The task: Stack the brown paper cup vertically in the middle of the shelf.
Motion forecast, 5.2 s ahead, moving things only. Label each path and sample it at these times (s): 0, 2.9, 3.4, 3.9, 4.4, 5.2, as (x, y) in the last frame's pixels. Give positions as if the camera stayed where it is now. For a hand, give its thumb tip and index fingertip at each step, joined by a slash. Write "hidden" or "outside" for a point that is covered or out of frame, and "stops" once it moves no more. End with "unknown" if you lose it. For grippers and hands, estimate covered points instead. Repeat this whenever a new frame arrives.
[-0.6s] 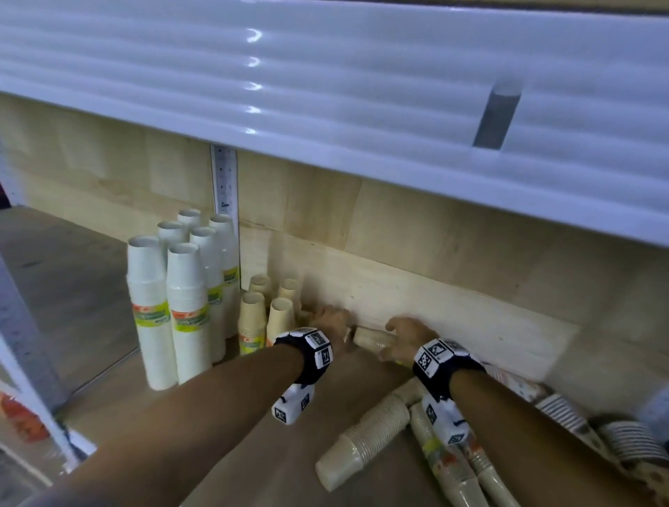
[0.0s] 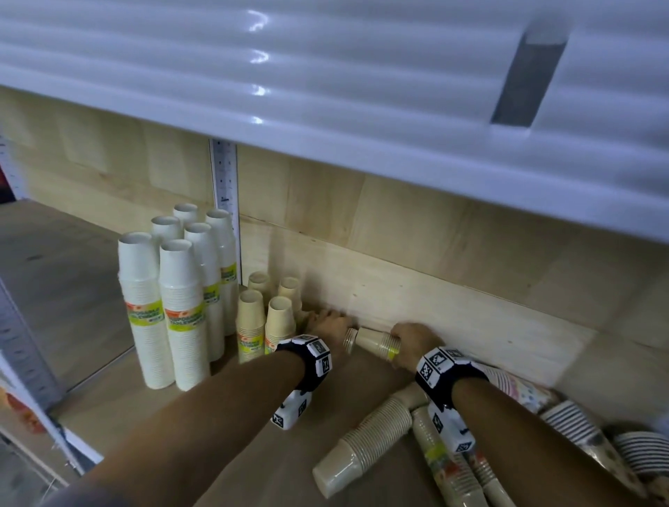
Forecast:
brown paper cup stack: hidden (322, 444) (275, 433) (276, 426) (277, 421) outside
brown paper cup stack: (376, 343) (392, 325) (362, 355) (353, 373) (352, 374) (306, 383)
left hand: (349, 349)/(359, 326) (340, 354)/(357, 338) (334, 332)/(341, 319) (338, 338)/(348, 313) (338, 336)/(341, 316) (277, 349)/(268, 338)
right hand: (391, 361)/(392, 335) (396, 356)/(398, 327) (351, 350)/(369, 320) (342, 344)/(366, 322) (345, 344)/(358, 331) (304, 356)/(304, 341)

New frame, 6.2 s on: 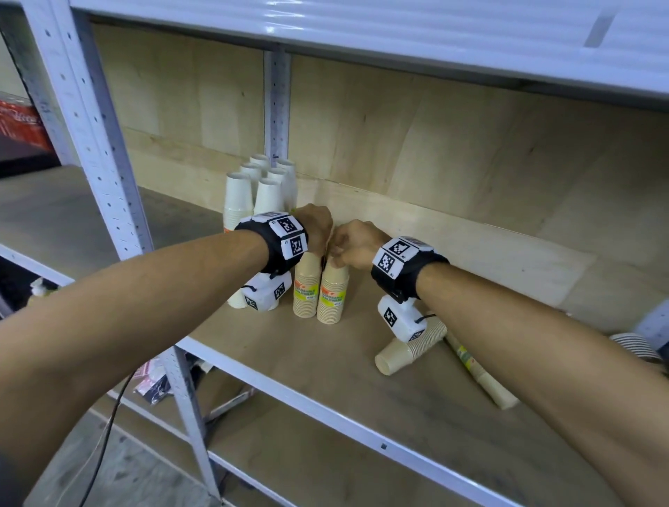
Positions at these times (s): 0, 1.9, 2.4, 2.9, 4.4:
brown paper cup stack: (306, 285) (313, 258) stops
brown paper cup stack: (333, 291) (335, 269) stops
brown paper cup stack: (408, 348) (412, 344) (409, 322) (402, 318) (406, 316)
brown paper cup stack: (480, 373) (472, 356) (456, 345) (439, 333) (437, 326)
left hand: (324, 248)/(317, 242) (408, 358)/(425, 318) (416, 305)/(418, 288) (417, 301)/(423, 282) (431, 283)/(432, 270)
right hand: (333, 263)/(335, 251) (477, 375)/(489, 351) unknown

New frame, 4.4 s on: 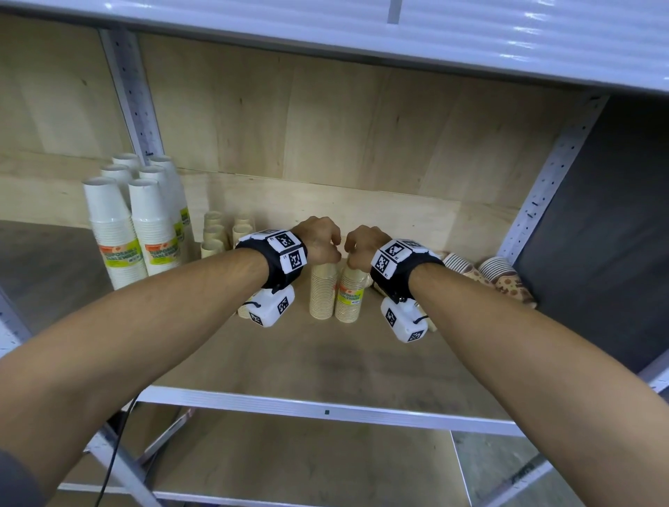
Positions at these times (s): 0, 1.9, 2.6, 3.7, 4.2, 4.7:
brown paper cup stack: (323, 290) (216, 306) (214, 275) stops
brown paper cup stack: (351, 292) (257, 303) (245, 276) stops
left hand: (338, 254)/(337, 242) (210, 275)/(214, 268) (209, 249)/(223, 238) (371, 277)/(365, 253) (360, 296)/(362, 269) (360, 270)/(353, 253)
right hand: (354, 258)/(350, 248) (254, 273)/(253, 255) (249, 262)/(252, 245) (395, 300)/(405, 277) (400, 304)/(405, 281) (393, 299)/(401, 283)

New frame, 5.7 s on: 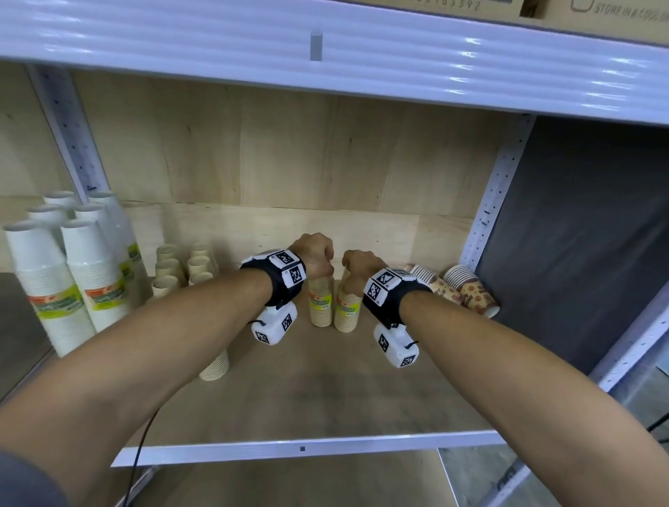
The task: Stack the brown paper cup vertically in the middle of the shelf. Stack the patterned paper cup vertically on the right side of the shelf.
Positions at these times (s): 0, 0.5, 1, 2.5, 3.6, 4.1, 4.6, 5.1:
brown paper cup stack: (320, 299) (323, 301) (322, 300) (174, 371) (164, 352) stops
brown paper cup stack: (348, 304) (348, 304) (349, 303) (228, 370) (222, 353) stops
brown patterned paper cup stack: (473, 291) (473, 291) (473, 291) hidden hidden hidden hidden (469, 269)
left hand: (330, 267)/(331, 258) (335, 266)/(335, 258) (333, 270)/(332, 263) (181, 332)/(171, 320) (234, 271)/(221, 266) (337, 259)/(331, 248) (385, 267)/(385, 248) (388, 276)/(387, 258)
right hand: (349, 283)/(346, 266) (345, 270)/(355, 267) (348, 269)/(344, 257) (213, 335)/(211, 320) (241, 289)/(240, 276) (356, 262)/(359, 253) (423, 277)/(427, 269) (439, 294)/(434, 270)

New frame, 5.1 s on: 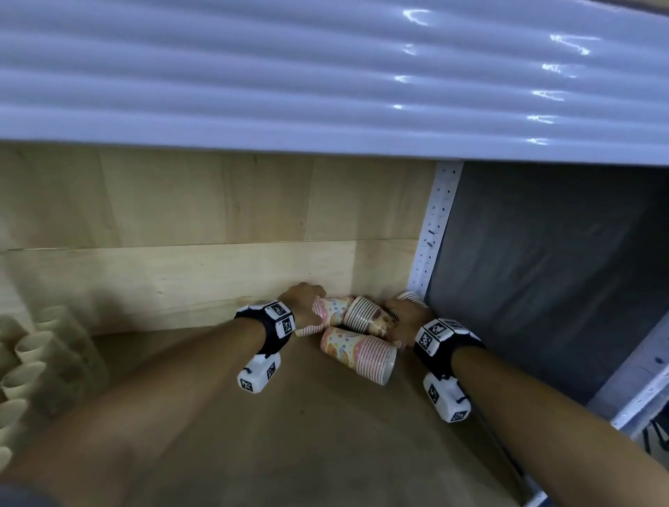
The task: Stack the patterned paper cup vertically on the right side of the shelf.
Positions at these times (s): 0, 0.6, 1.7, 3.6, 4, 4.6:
pink patterned paper cup stack: (325, 314) (329, 315) (269, 327) hidden (153, 393) (144, 399)
brown patterned paper cup stack: (411, 307) (416, 308) (308, 321) (266, 355) (208, 374) (200, 379)
left hand: (321, 318)/(322, 293) (322, 336)/(328, 301) (277, 351)/(258, 312) unknown
right hand: (380, 337)/(376, 304) (384, 340)/(389, 313) (311, 302)/(312, 283) (258, 326)/(270, 317) (198, 343)/(212, 328) (191, 344)/(207, 318)

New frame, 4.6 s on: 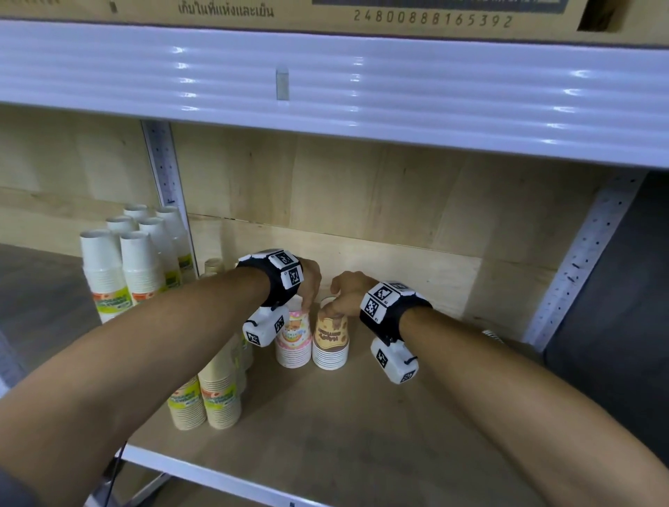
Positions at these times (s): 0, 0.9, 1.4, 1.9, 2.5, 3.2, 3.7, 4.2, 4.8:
pink patterned paper cup stack: (294, 337) (301, 359) stops
brown patterned paper cup stack: (331, 337) (330, 352) stops
pink patterned paper cup stack: hidden (466, 372) (471, 378) (455, 368) (427, 345) (424, 352) (424, 351) (419, 318) (417, 318)
brown patterned paper cup stack: hidden (502, 362) (495, 355) (498, 355) (499, 369) (475, 370) (473, 368) (460, 329) (452, 324)
left hand: (302, 309)/(303, 303) (465, 364)/(479, 341) (452, 369)/(473, 349) (432, 366)/(440, 353) (429, 333)/(443, 316) (436, 336)/(449, 311) (433, 328)/(448, 314) (431, 299)/(431, 289) (432, 295)/(431, 289)
right hand: (327, 309)/(339, 294) (496, 341)/(504, 325) (506, 365)/(525, 347) (511, 373)/(522, 357) (500, 344)/(511, 330) (465, 332)/(472, 325) (476, 346)/(468, 325) (455, 302)/(451, 298) (447, 302)/(448, 296)

